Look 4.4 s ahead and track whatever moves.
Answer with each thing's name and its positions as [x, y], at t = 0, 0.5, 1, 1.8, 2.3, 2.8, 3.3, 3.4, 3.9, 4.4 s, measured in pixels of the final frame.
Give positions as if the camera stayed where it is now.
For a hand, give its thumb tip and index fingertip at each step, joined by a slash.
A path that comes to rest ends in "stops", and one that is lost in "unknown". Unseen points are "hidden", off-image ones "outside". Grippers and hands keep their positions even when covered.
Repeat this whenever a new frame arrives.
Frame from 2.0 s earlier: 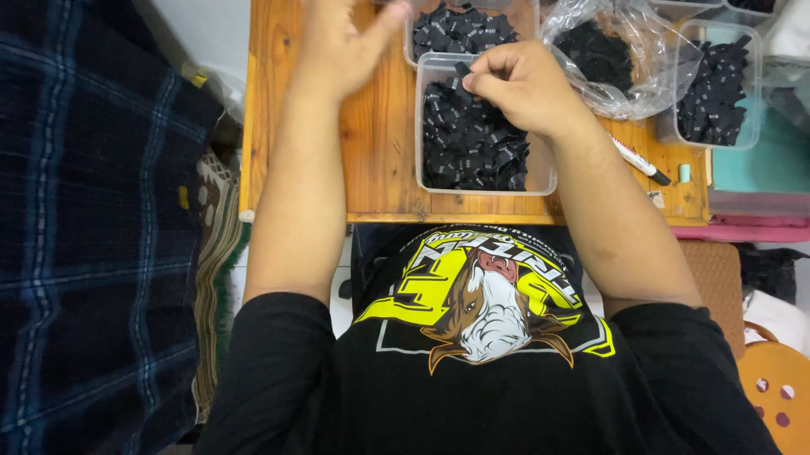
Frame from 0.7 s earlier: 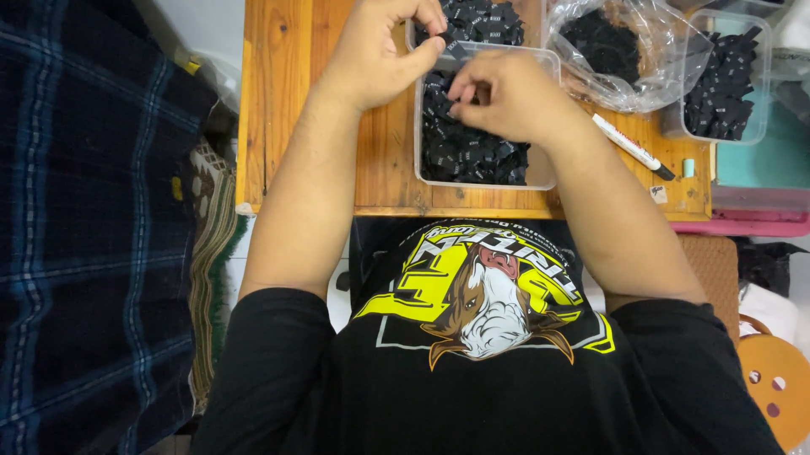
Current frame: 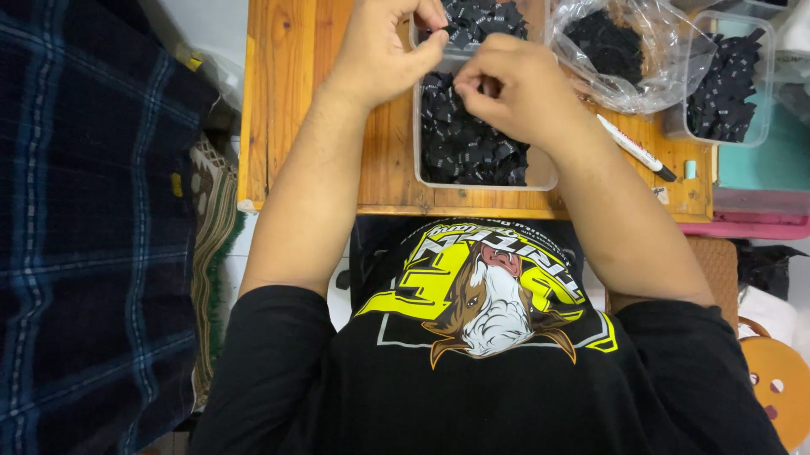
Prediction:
small black fabric size label: [449, 30] [446, 26] [448, 28] [441, 22] [434, 6] hidden hidden hidden outside outside
small black fabric size label: hidden [539, 94] [549, 92] [610, 66] [595, 76] [580, 55] [594, 56] [603, 49] hidden hidden
left hand: [440, 32]/[436, 33] [440, 28]/[438, 29] [441, 31]/[437, 35] [436, 27]/[430, 30] [428, 10]/[420, 14] outside outside outside outside outside
right hand: [463, 85]/[465, 91] [541, 85]/[540, 80] [563, 88]/[558, 74] [602, 71]/[622, 45] [602, 68]/[603, 64] [584, 54]/[583, 48] [593, 58]/[599, 45] [605, 53]/[611, 40] outside/[809, 26] [754, 1]/outside

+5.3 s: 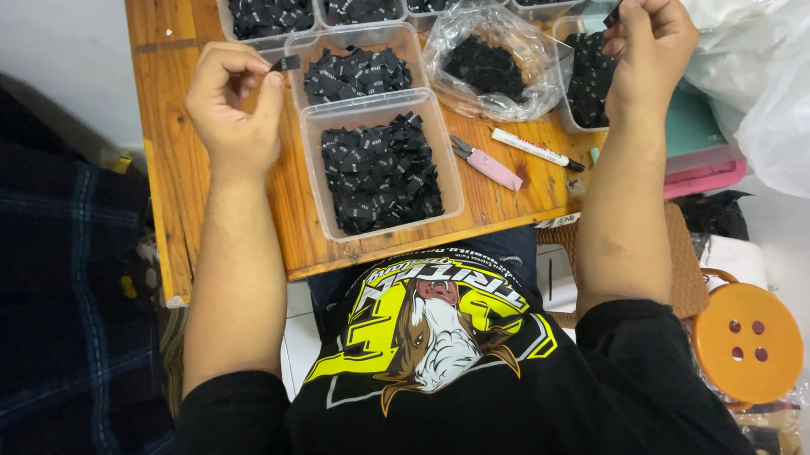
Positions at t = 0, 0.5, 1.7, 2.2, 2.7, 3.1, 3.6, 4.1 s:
small black fabric size label: [286, 63] [290, 67] [331, 131] [342, 128] [323, 75] [324, 75] [320, 72] hidden
small black fabric size label: [613, 16] [664, 12] [448, 66] [424, 87] [408, 113] [400, 123] [398, 116] [410, 104]
left hand: [271, 70]/[266, 75] [277, 73]/[268, 77] [325, 131]/[312, 134] [335, 128]/[343, 124] [319, 78]/[321, 77] [319, 80]/[325, 74] [316, 78]/[321, 71] [341, 121]/[352, 124]
right hand: [631, 5]/[627, 21] [685, 0]/[680, 9] [447, 78]/[444, 78] [427, 97]/[421, 97] [410, 123]/[405, 120] [403, 131]/[400, 130] [403, 126]/[397, 123] [410, 112]/[411, 115]

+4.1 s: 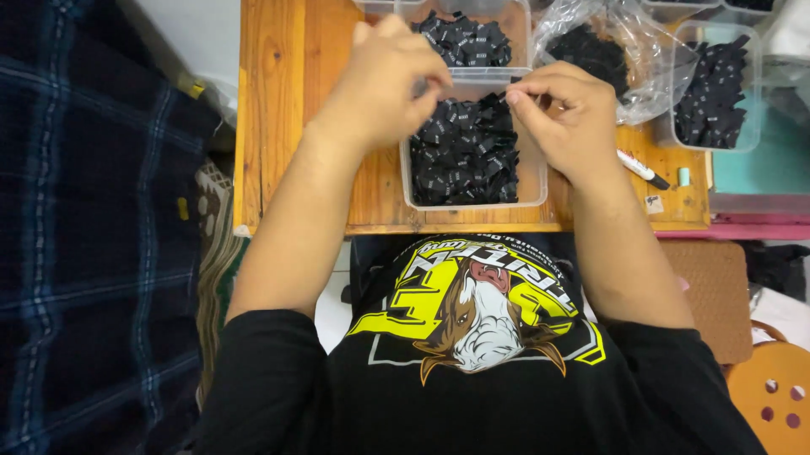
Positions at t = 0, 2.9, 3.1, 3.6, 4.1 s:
small black fabric size label: [513, 82] [490, 103] [486, 103] [491, 101] hidden
left hand: [436, 86]/[445, 92] [429, 72]/[452, 70] [434, 129]/[433, 132] [426, 122]/[433, 131] [503, 137]/[506, 138]
right hand: [511, 90]/[510, 94] [491, 109]/[490, 109] [489, 106]/[487, 106] [491, 103]/[491, 104] [521, 149]/[516, 150]

